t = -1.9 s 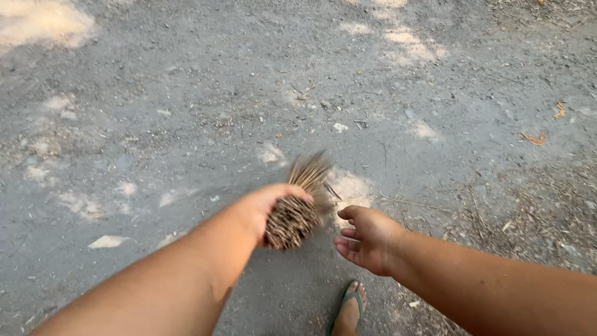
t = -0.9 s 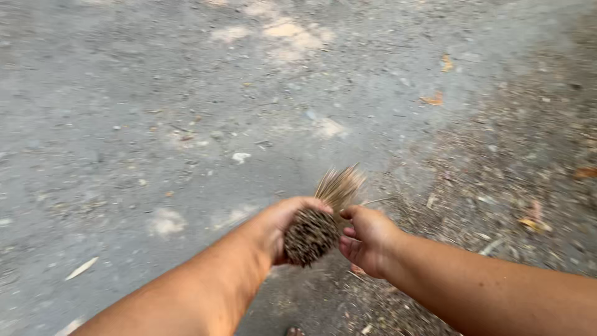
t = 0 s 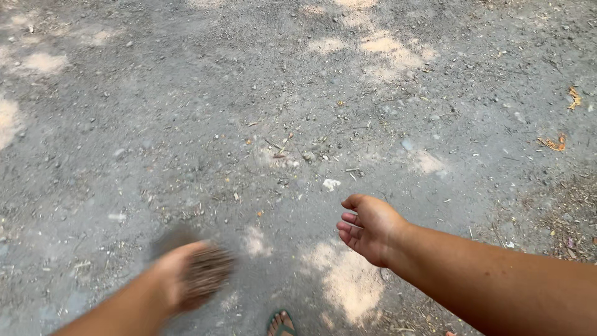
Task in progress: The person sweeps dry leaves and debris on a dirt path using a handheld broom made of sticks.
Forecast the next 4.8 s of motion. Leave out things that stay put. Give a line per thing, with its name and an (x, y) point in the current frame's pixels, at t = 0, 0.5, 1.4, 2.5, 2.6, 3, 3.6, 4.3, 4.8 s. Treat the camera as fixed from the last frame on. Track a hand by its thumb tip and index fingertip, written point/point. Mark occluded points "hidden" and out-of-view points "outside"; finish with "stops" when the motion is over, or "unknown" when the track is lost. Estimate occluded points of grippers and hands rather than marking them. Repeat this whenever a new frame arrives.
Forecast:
stick broom: (199, 265) (214, 151) (372, 75) (394, 23) (374, 25) (422, 92) (497, 18) (563, 63) (495, 10)
left hand: (209, 245)/(226, 255) (215, 135)/(218, 147) (377, 62)/(373, 75) (405, 9)/(397, 27) (385, 17)/(377, 30) (441, 95)/(440, 102) (511, 6)/(503, 19) (581, 62)/(578, 62) (505, 6)/(504, 14)
right hand: (347, 202)/(347, 209) (341, 160)/(340, 166) (425, 104)/(423, 109) (453, 85)/(448, 90) (461, 88)/(456, 94) (524, 121)/(518, 126) (558, 88)/(551, 94) (589, 81)/(582, 84) outside

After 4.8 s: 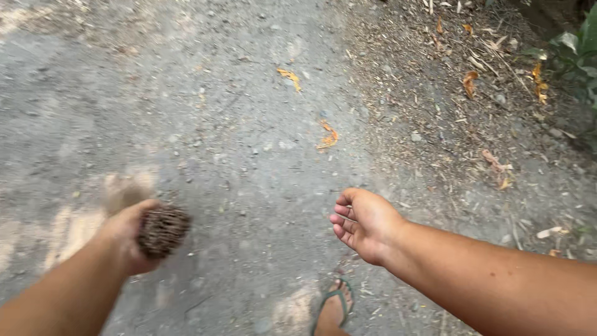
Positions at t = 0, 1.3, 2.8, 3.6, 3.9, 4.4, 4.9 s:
stick broom: (155, 222) (135, 170) outside (228, 25) outside (128, 29) outside
left hand: (159, 202)/(172, 210) (143, 148)/(151, 153) outside (241, 16)/(245, 21) outside (133, 21)/(137, 22) outside
right hand: (343, 199)/(342, 203) (289, 98)/(291, 104) (289, 14)/(289, 21) (273, 15)/(274, 21) (256, 6)/(258, 13) (252, 10)/(254, 16) (273, 6)/(276, 12)

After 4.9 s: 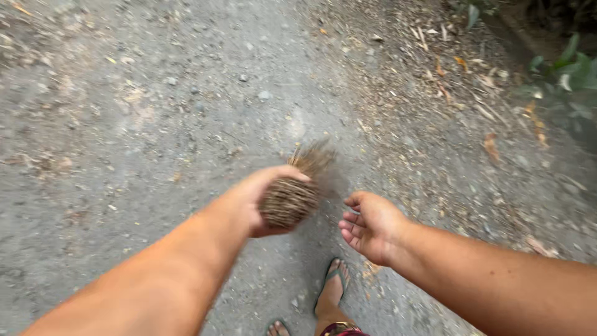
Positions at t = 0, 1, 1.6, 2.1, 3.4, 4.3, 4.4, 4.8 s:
stick broom: (297, 191) (421, 113) (367, 102) (462, 65) (546, 110) outside outside (529, 205)
left hand: (303, 176)/(306, 184) (428, 95)/(423, 110) (378, 93)/(381, 101) (469, 48)/(467, 60) (568, 111)/(565, 117) outside outside/(590, 190) (574, 223)/(549, 219)
right hand: (349, 202)/(352, 207) (441, 141)/(430, 151) (475, 146)/(462, 155) (492, 137)/(474, 143) outside (563, 240)/(533, 240) (526, 247)/(488, 235) (489, 216)/(444, 214)

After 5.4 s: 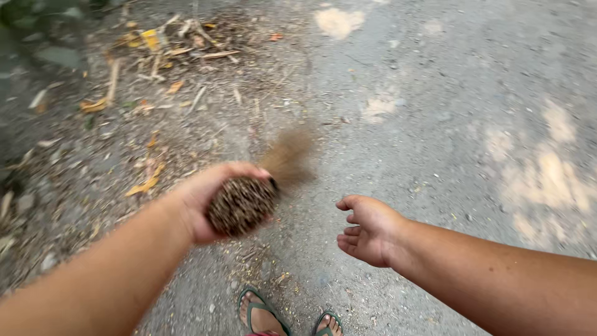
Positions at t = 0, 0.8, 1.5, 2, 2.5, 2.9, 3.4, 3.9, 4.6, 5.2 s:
stick broom: (258, 190) (140, 179) (45, 215) outside (25, 290) outside (39, 273) outside outside outside
left hand: (262, 174)/(264, 189) (156, 178)/(157, 178) (60, 204)/(68, 211) outside (23, 264)/(37, 260) outside (33, 251)/(37, 252) outside outside/(4, 151) outside
right hand: (338, 207)/(348, 221) (270, 209)/(285, 221) (145, 206)/(175, 215) (28, 236)/(60, 236) (53, 166)/(85, 168) (38, 160)/(71, 164) (66, 141)/(94, 147) (28, 122)/(55, 142) (10, 119)/(37, 133) (11, 110)/(49, 127)

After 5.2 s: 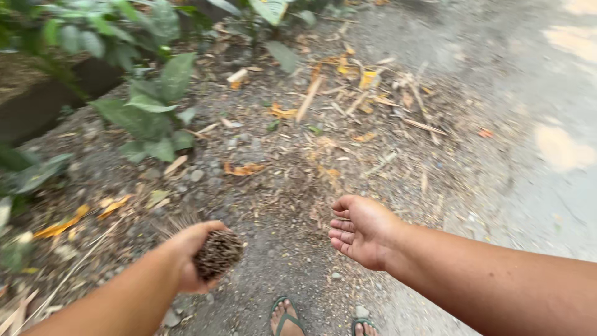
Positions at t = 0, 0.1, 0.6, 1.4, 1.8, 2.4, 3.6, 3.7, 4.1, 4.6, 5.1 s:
stick broom: (213, 250) (251, 244) (243, 168) (334, 86) (286, 110) (271, 48) (371, 143) (369, 181) (354, 211) (392, 108) (326, 136)
pile of dry leaves and twigs: (375, 98) (375, 98) (375, 98) (375, 98) (375, 98) (375, 98) (375, 98) (375, 98) (375, 98) (384, 77) (368, 64)
left hand: (232, 228)/(232, 238) (263, 221)/(266, 233) (240, 152)/(249, 169) (330, 69)/(333, 84) (300, 97)/(298, 103) (276, 39)/(275, 54) (386, 141)/(380, 157) (393, 182)/(386, 193) (375, 176)/(366, 202) (411, 108)/(398, 117) (346, 121)/(334, 129)
right hand: (335, 205)/(336, 215) (342, 206)/(343, 216) (326, 176)/(322, 188) (375, 123)/(369, 134) (373, 112)/(368, 125) (352, 89)/(348, 100) (394, 202)/(375, 204) (392, 244)/(369, 242) (370, 285)/(344, 289) (370, 215)/(349, 224) (365, 192)/(354, 219)

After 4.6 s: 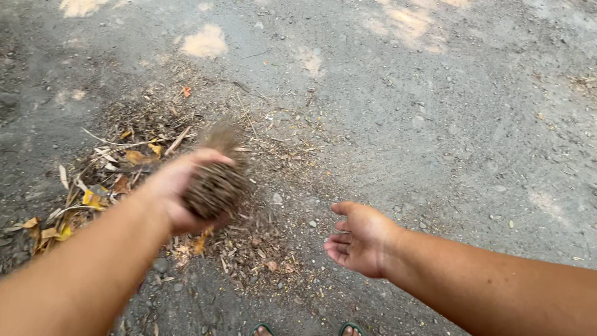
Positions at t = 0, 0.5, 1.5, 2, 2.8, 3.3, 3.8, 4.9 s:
stick broom: (218, 179) (241, 258) (182, 281) (106, 200) (132, 208) (333, 154) (243, 118) (250, 76)
pile of dry leaves and twigs: (135, 182) (107, 201) (107, 201) (84, 191) (76, 187) (149, 131) (186, 101) (171, 66)
left hand: (226, 159)/(228, 173) (221, 233)/(230, 248) (173, 253)/(180, 274) (109, 183)/(109, 196) (143, 185)/(149, 199) (333, 130)/(349, 142) (233, 90)/(247, 106) (224, 57)/(245, 68)
right hand: (334, 208)/(334, 228) (307, 212)/(326, 223) (268, 202)/(286, 203) (265, 206)/(288, 208) (278, 196)/(287, 200) (364, 159)/(356, 166) (369, 132)/(366, 143) (369, 100)/(368, 119)

